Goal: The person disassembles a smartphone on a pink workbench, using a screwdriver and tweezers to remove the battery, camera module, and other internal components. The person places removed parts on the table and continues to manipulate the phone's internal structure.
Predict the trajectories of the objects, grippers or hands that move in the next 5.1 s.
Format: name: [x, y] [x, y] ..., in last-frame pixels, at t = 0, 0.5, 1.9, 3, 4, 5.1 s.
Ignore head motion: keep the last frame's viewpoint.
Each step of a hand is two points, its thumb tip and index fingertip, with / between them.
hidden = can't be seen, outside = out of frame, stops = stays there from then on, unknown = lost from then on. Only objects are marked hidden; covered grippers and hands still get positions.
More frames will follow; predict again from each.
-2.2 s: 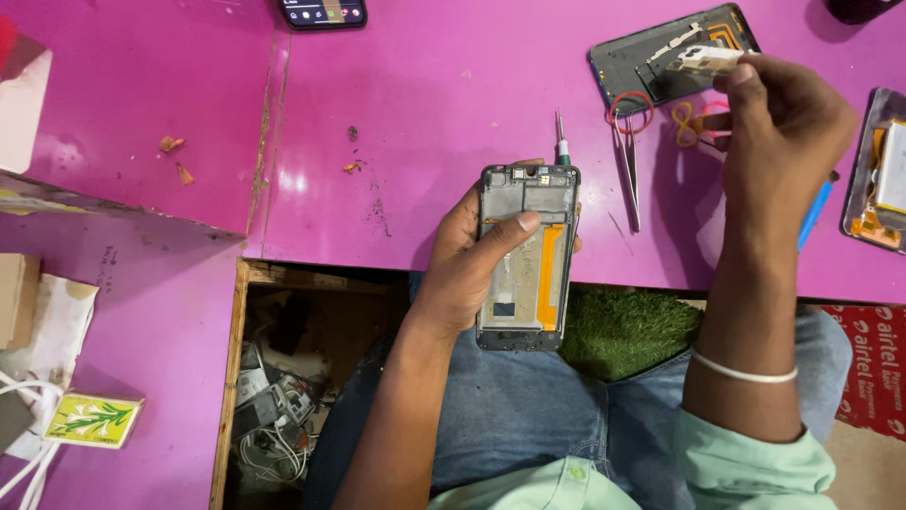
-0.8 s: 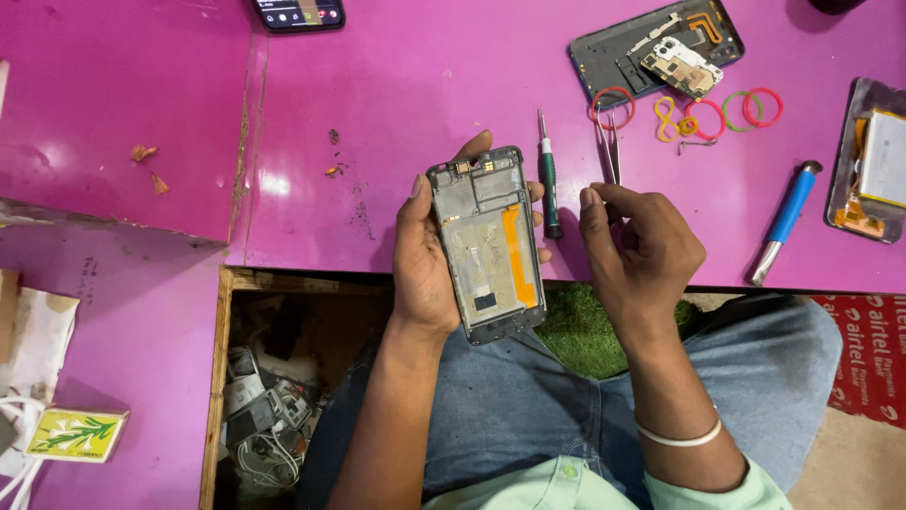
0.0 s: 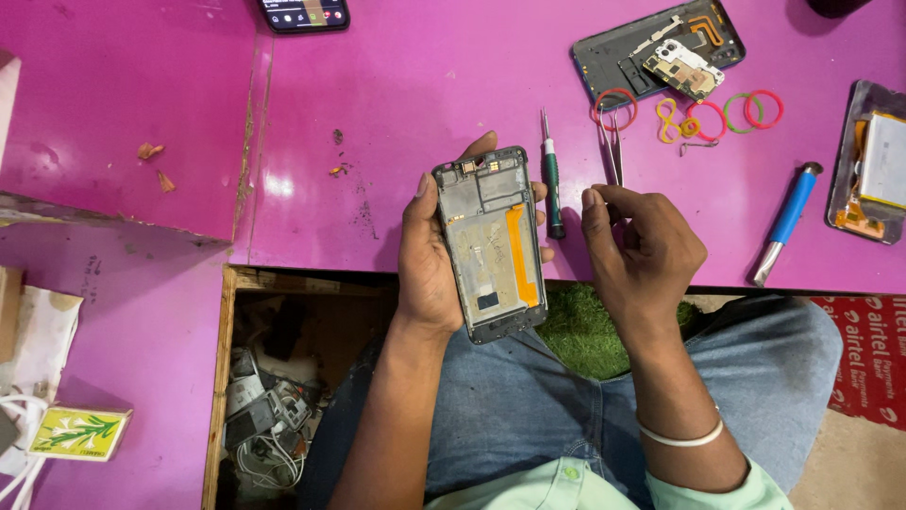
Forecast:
phone frame with orange flex cable: [490, 245] [473, 239] [492, 170] stops
metal tweezers: [613, 156] [613, 156] [673, 193] [648, 185] [491, 209] [508, 192]
left hand: [420, 175]/[495, 135] [381, 190]/[435, 130] [521, 259]/[414, 217] [516, 244]/[428, 217] [507, 255]/[429, 224] [515, 244]/[435, 221]
right hand: [592, 194]/[601, 191] [545, 259]/[558, 236] [701, 190]/[690, 185] [617, 194]/[645, 173] [486, 224]/[511, 204] [486, 212]/[514, 193]

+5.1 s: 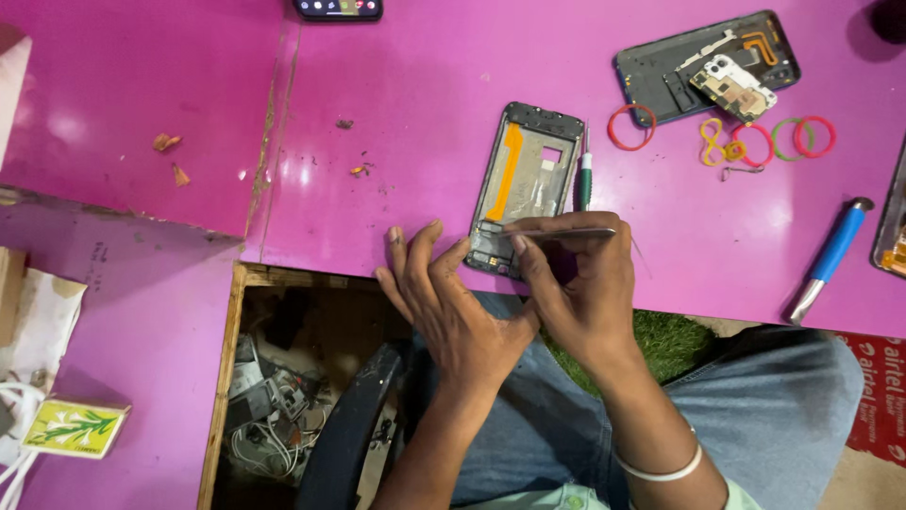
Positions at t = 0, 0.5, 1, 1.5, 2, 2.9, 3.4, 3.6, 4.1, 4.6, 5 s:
metal tweezers: [555, 234] [555, 236] [555, 243] [596, 256] [562, 258] [558, 237] [553, 239] [555, 240] [555, 238] stops
left hand: [543, 276]/[460, 247] [544, 280]/[463, 250] [539, 283]/[461, 257] [545, 284]/[452, 261] [537, 290]/[456, 266] [542, 283]/[460, 260] stops
right hand: [518, 243]/[551, 225] [525, 248]/[560, 227] [526, 252]/[563, 233] [558, 250]/[608, 240] [532, 266]/[562, 248] [524, 247]/[557, 229] [522, 254]/[542, 238] [519, 252]/[541, 237] [524, 246]/[558, 233] stops

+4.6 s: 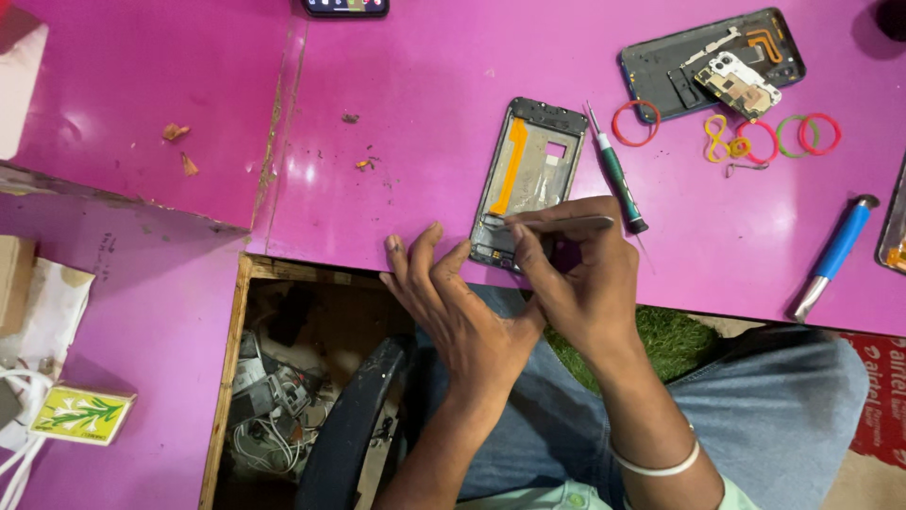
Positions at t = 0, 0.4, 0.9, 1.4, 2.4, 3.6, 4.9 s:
right hand: [520, 230]/[554, 217] [519, 232]/[554, 219] [526, 235]/[556, 220] [518, 244]/[542, 230] [523, 248]/[547, 227] [529, 247]/[551, 230] [532, 245]/[557, 226]

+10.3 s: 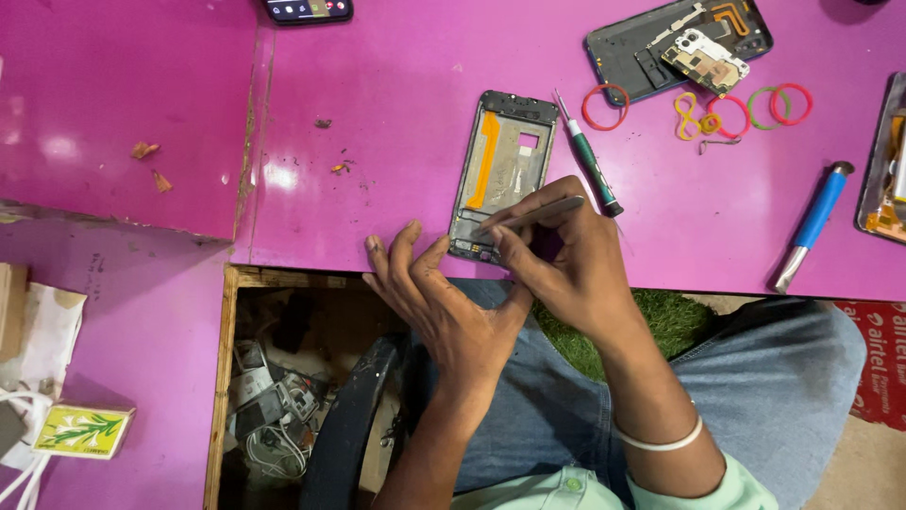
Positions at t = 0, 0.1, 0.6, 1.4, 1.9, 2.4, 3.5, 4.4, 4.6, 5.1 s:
metal tweezers: [532, 215] [530, 213] [523, 222] [518, 216] [520, 220] [513, 239] [518, 216] [525, 220] stops
right hand: [494, 235]/[513, 218] [499, 231]/[521, 212] [500, 240]/[510, 223] [499, 233]/[502, 215] [488, 240]/[499, 222] [508, 248]/[499, 232] [489, 228]/[497, 214] [490, 226]/[499, 218] [487, 227]/[494, 218] [493, 222]/[506, 212]

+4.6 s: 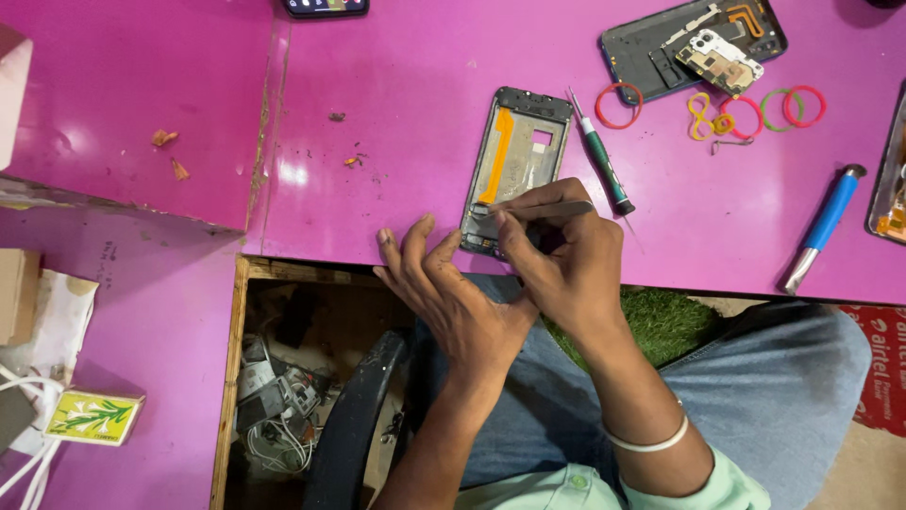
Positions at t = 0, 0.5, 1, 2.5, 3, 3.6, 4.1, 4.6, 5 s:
metal tweezers: [538, 211] [544, 211] [538, 222] [543, 218] [539, 213] [541, 212] [536, 218] [710, 165] [760, 182]
right hand: [501, 221]/[508, 213] [506, 216]/[520, 207] [503, 234]/[514, 219] [505, 233]/[513, 221] [509, 230]/[521, 215] [508, 233]/[519, 218] [508, 231]/[517, 214] [656, 183]/[662, 151] [745, 196]/[812, 176]

